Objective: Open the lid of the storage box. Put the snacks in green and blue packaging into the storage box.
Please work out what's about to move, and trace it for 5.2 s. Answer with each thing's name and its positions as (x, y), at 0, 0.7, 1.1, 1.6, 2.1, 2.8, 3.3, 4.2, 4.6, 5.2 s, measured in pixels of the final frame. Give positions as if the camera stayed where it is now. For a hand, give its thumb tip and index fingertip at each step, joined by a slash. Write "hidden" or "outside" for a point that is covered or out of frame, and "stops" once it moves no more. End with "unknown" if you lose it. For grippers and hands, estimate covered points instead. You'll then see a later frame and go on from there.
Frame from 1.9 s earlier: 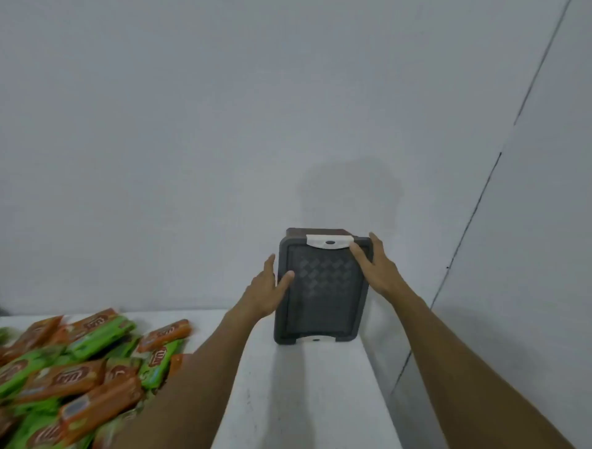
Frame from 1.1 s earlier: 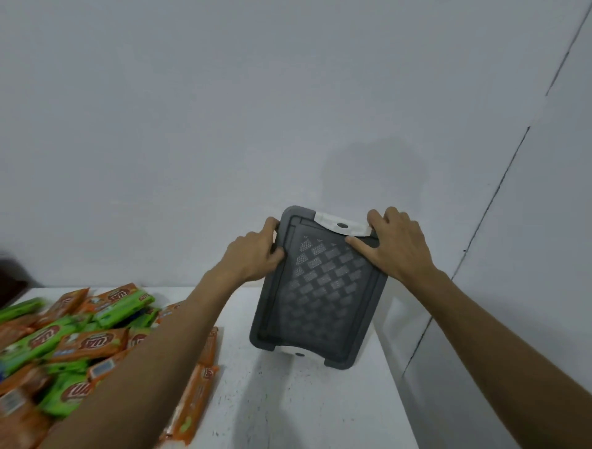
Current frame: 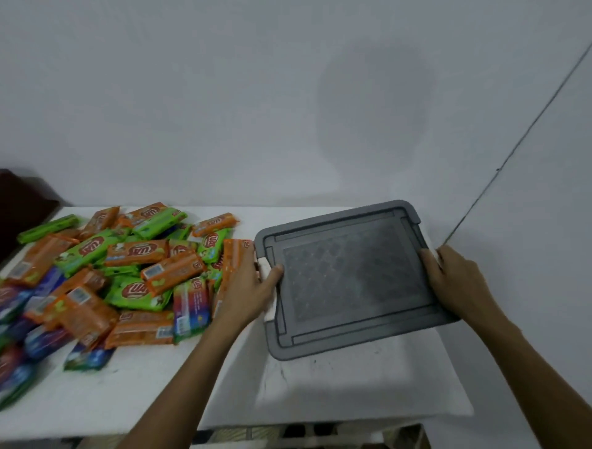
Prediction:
brown storage box with white latches: (352, 285) (346, 319) (344, 320) (344, 320) (344, 320) (344, 320) (344, 320) (344, 320) (344, 320) (348, 344)
gray plastic box lid: (352, 280) (354, 306) (353, 304) (353, 304) (364, 262) (347, 205) (336, 177) stops
left hand: (282, 261)/(269, 239) (279, 281)/(265, 268) (264, 284)/(277, 283) (269, 277)/(266, 278) (270, 243)/(272, 234) (261, 204)/(266, 193) (275, 187)/(278, 159) (288, 201)/(281, 169) (296, 219)/(297, 223) (296, 266)/(302, 267)
right hand: (423, 251)/(433, 269) (426, 280)/(436, 298) (434, 289)/(418, 305) (427, 286)/(427, 289) (458, 240)/(450, 239) (426, 202)/(419, 187) (392, 186)/(388, 169) (381, 191)/(379, 175) (378, 220)/(372, 223) (386, 266)/(372, 264)

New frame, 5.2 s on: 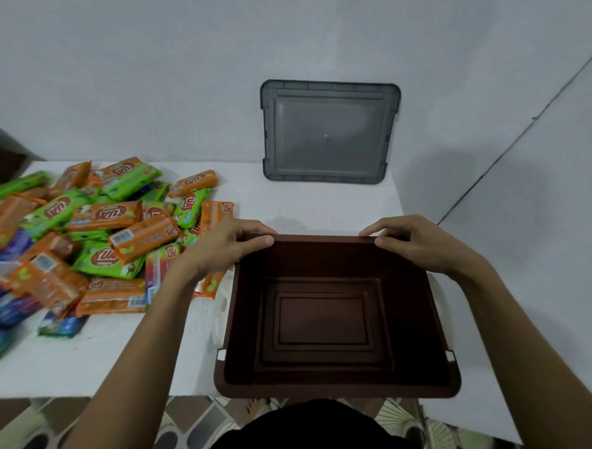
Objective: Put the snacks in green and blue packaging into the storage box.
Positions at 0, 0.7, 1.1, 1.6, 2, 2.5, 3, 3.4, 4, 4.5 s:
green snack packet: (190, 206) (190, 206) (190, 206) (190, 206) (187, 215) (182, 196) (205, 176) (275, 183) (338, 216) (328, 266)
blue rainbow snack packet: (159, 270) (159, 270) (159, 270) (159, 270) (161, 268) (151, 268) (148, 239) (178, 211) (244, 206) (260, 218)
left hand: (271, 238)/(280, 237) (261, 237)/(270, 231) (184, 262)/(191, 256) (173, 268)/(152, 260) (185, 262)/(149, 252) (167, 257)/(148, 251) (145, 231)/(137, 196) (173, 223)/(160, 182) (244, 223)/(227, 184) (261, 234)/(242, 193)
right hand: (376, 239)/(360, 237) (363, 238)/(352, 228) (275, 221)/(264, 216) (187, 214)/(182, 206) (183, 233)/(179, 209) (182, 203)/(168, 193) (227, 169)/(201, 152) (289, 192)/(282, 172) (354, 236)/(349, 207) (343, 274)/(332, 249)

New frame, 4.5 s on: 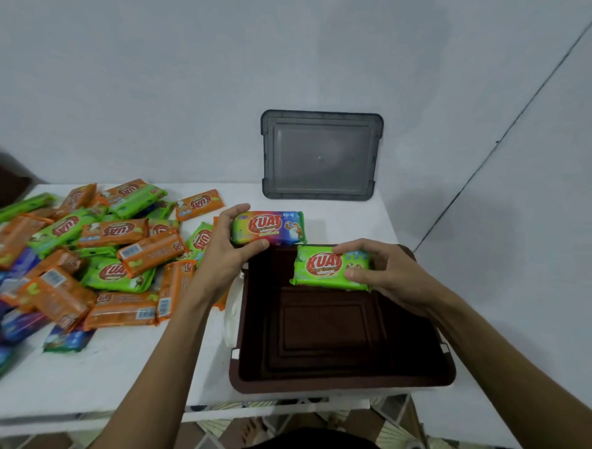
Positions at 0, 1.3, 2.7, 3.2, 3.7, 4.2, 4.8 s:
green snack packet: (331, 268) (293, 338) (291, 338) (291, 338) (291, 338) (290, 334) (294, 334)
blue rainbow snack packet: (268, 228) (271, 231) (305, 289) (291, 300) stops
left hand: (268, 243)/(250, 207) (266, 242)/(252, 209) (255, 239)/(263, 226) (254, 244)/(262, 237) (253, 245)/(261, 239) (253, 245)/(262, 239) (180, 267)/(185, 259)
right hand: (346, 274)/(334, 253) (305, 342)/(288, 318) (317, 283)/(309, 268) (302, 297)/(298, 283) (301, 351)/(286, 324) (297, 345)/(284, 314) (232, 234)/(227, 231)

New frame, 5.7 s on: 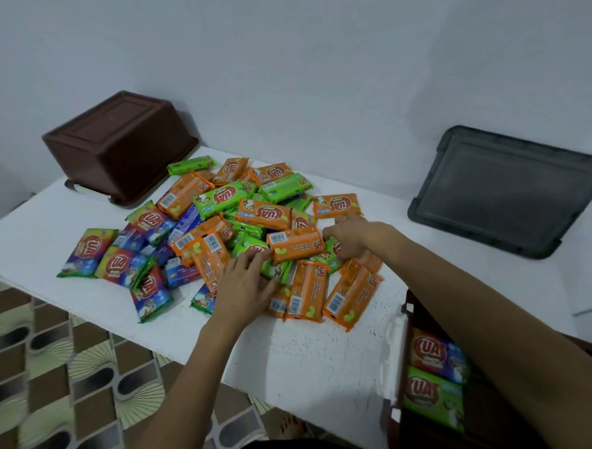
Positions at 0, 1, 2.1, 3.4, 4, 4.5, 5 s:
green snack packet: (330, 252) (321, 227) (306, 248) (523, 337) (456, 402) (437, 398) (437, 398)
blue rainbow snack packet: (182, 272) (189, 268) (177, 233) (437, 250) (450, 274) (450, 275) (469, 294)
left hand: (278, 274)/(267, 253) (187, 278)/(184, 259) (206, 245)/(168, 206) (418, 247)/(415, 243) (460, 289)/(439, 227) (461, 291)/(443, 234) (480, 298)/(448, 256)
right hand: (335, 263)/(321, 236) (320, 223)/(324, 205) (309, 246)/(316, 226) (558, 349)/(542, 318) (475, 405)/(463, 382) (453, 404)/(449, 389) (514, 325)/(521, 295)

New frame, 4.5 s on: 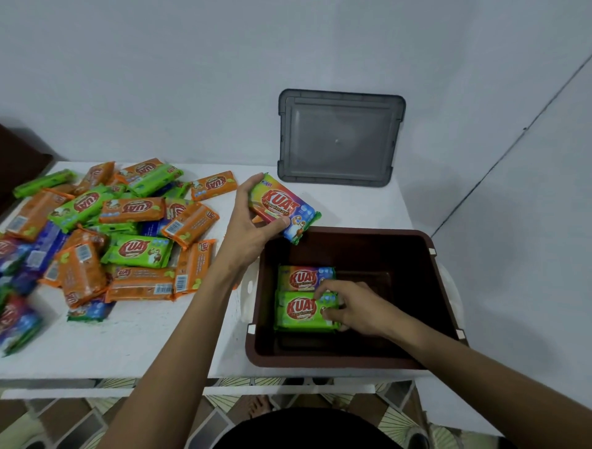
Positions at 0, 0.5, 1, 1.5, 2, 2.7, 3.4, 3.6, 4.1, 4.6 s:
blue rainbow snack packet: (283, 208) (293, 217) (317, 249) (307, 275) (307, 276) (309, 282) stops
green snack packet: (138, 250) (138, 250) (138, 250) (138, 250) (138, 250) (138, 250) (147, 249) (146, 248) (147, 252) (129, 227)
blue rainbow snack packet: (177, 209) (177, 209) (177, 209) (177, 209) (177, 209) (177, 209) (175, 206) (177, 207) (178, 209) (203, 181)
left hand: (289, 217)/(265, 176) (296, 216)/(269, 192) (271, 214)/(271, 212) (270, 229)/(272, 222) (270, 228)/(273, 220) (180, 246)/(184, 237) (161, 252)/(137, 243) (164, 252)/(129, 237) (154, 250)/(129, 233) (123, 220)/(109, 212)
right hand: (320, 311)/(315, 301) (320, 227)/(325, 204) (339, 244)/(335, 229) (320, 273)/(316, 264) (324, 277)/(318, 262) (239, 204)/(233, 203) (167, 217)/(171, 185) (165, 221)/(171, 186) (173, 214)/(182, 196) (205, 185)/(205, 164)

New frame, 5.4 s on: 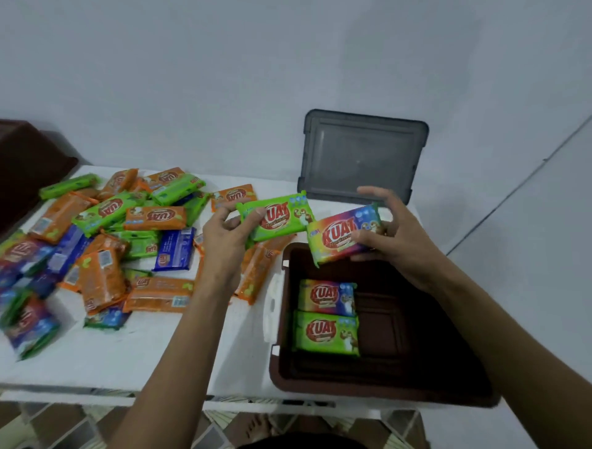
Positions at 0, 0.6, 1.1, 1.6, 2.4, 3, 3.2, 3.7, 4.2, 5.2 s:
green snack packet: (276, 216) (314, 235) (315, 234) (323, 238) (338, 322) (330, 333) (331, 333) (330, 334) (330, 334) hidden
blue rainbow snack packet: (345, 234) (335, 292) (325, 295) (326, 294) (326, 294) (326, 294) (326, 294) (326, 294) (326, 294) hidden
left hand: (263, 211)/(255, 202) (299, 228)/(293, 219) (300, 228)/(295, 218) (304, 226)/(303, 216) (298, 247)/(302, 236) (294, 249)/(300, 243) (294, 248)/(301, 242) (253, 260)/(262, 252) (150, 251)/(152, 243) (147, 239)/(139, 213)
right hand: (350, 236)/(355, 198) (346, 289)/(341, 280) (346, 292)/(341, 280) (373, 246)/(373, 232) (357, 320)/(350, 306) (344, 335)/(343, 321) (344, 334)/(343, 322) (317, 262)/(312, 252) (203, 204)/(200, 199) (187, 185)/(192, 173)

